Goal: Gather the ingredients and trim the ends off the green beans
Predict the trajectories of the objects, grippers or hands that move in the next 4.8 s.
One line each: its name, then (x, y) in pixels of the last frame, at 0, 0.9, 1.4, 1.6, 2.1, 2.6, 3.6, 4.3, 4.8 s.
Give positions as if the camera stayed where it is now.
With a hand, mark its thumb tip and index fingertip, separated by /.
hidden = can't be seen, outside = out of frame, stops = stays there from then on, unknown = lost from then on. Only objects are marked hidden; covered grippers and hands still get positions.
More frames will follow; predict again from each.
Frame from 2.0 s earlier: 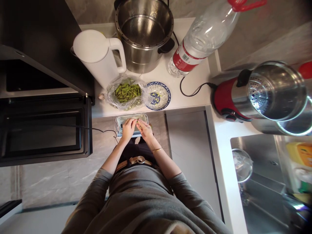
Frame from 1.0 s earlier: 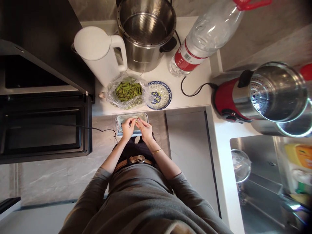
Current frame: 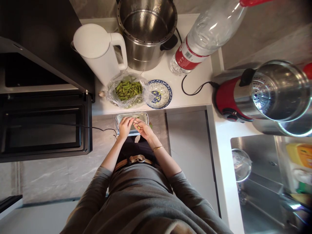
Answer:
green bean pod: hidden hidden hidden (132, 86) (123, 105) (137, 116) (140, 121) stops
handful of small green bean pieces: (139, 127) (145, 123) (143, 122) (145, 123) (139, 121) hidden hidden hidden hidden
left hand: (133, 119)/(134, 120) (138, 89)/(139, 92) (139, 87)/(140, 89) (138, 86)/(139, 88) (129, 101)/(127, 102) (136, 114)/(136, 113) (139, 122)/(138, 123) (139, 121)/(140, 125) (138, 115)/(137, 124)
right hand: (137, 124)/(138, 119) (143, 119)/(144, 116) (140, 118)/(141, 115) (142, 118)/(143, 116) (138, 114)/(136, 115) (139, 117)/(139, 117) (141, 118)/(141, 121) (141, 118)/(139, 118) (141, 117)/(139, 119)

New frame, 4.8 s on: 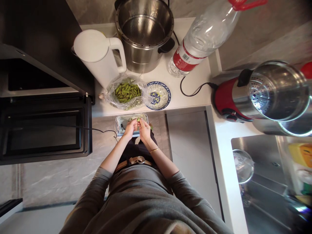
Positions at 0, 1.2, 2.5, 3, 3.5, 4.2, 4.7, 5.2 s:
green bean pod: (138, 120) (137, 120) (136, 121) (132, 119) (133, 120) stops
handful of small green bean pieces: hidden hidden hidden (138, 127) (141, 125) (141, 125) (142, 123) (162, 100)
left hand: (137, 117)/(136, 126) (135, 118)/(136, 121) (135, 119)/(135, 123) (130, 118)/(131, 121) (132, 120)/(134, 118) (136, 125)/(137, 126) (136, 123)/(137, 124) (135, 121)/(135, 122)
right hand: (140, 118)/(138, 121) (137, 118)/(138, 120) (135, 121)/(135, 121) (135, 122)/(136, 120) (139, 121)/(140, 119) (141, 120)/(139, 118) (142, 119)/(142, 117) (165, 97)/(162, 93)

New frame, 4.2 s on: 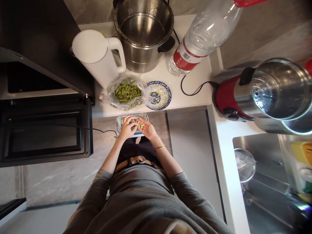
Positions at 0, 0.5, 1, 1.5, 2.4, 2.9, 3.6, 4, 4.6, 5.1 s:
handful of small green bean pieces: (141, 125) (142, 123) (162, 100) (158, 96) stops
left hand: (137, 126)/(138, 126) (136, 124)/(137, 125) (135, 121)/(136, 123) (125, 91)/(128, 92) (138, 121)/(138, 121) (137, 117)/(139, 123) (137, 122)/(138, 123) (136, 121)/(138, 122) (136, 119)/(136, 121) (134, 120)/(135, 120)
right hand: (142, 120)/(140, 119) (143, 119)/(142, 117) (165, 97)/(162, 93) (157, 106)/(156, 104) (140, 118)/(140, 118) (139, 119)/(139, 119) (138, 121)/(141, 121) (138, 121)/(138, 122) (137, 121)/(138, 121) (136, 123)/(137, 121)

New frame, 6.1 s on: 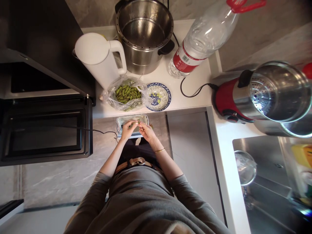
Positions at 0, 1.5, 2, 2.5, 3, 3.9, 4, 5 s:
left hand: (136, 122)/(138, 122) (138, 126)/(139, 125) (134, 122)/(135, 125) (132, 123)/(133, 125) (136, 127)/(138, 128) (133, 125)/(136, 123) (135, 125)/(137, 124) (133, 126)/(135, 127)
right hand: (139, 121)/(141, 123) (138, 122)/(140, 124) (136, 124)/(138, 123) (137, 126)/(138, 123) (137, 124)/(137, 124) (137, 123)/(136, 124) (137, 124)/(136, 124) (135, 128)/(135, 125)

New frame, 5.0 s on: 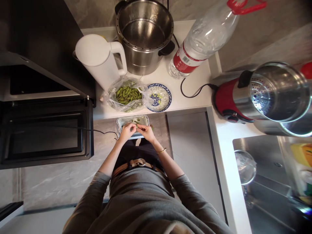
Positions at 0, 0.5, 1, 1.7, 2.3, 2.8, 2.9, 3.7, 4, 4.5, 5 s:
handful of small green bean pieces: hidden hidden hidden hidden (160, 109) (158, 98) stops
left hand: (134, 128)/(136, 128) (134, 127)/(135, 128) (136, 125)/(136, 129) (135, 127)/(136, 131) (133, 124)/(136, 122) (131, 99)/(132, 98) (130, 94)/(129, 92) (137, 125)/(138, 124) (137, 126)/(137, 126) (137, 125)/(139, 127) (142, 124)/(137, 131)
right hand: (135, 129)/(136, 126) (135, 129)/(135, 125) (137, 127)/(136, 126) (139, 125)/(138, 126) (162, 105)/(160, 102) (156, 104)/(156, 102) (151, 106)/(151, 104) (139, 120)/(140, 122) (140, 123)/(140, 123) (139, 122)/(138, 122) (141, 121)/(139, 121)

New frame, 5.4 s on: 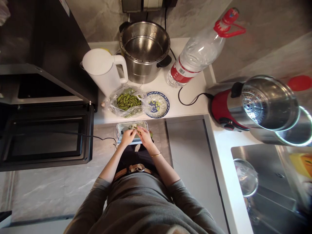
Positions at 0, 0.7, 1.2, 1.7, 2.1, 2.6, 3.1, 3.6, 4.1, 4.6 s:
left hand: (136, 130)/(134, 136) (135, 129)/(133, 135) (133, 131)/(133, 131) (136, 130)/(136, 134) (133, 129)/(135, 132) (132, 129)/(134, 129) (135, 132)/(137, 132) (134, 132)/(135, 133) (132, 130)/(134, 130) (136, 131)/(138, 131)

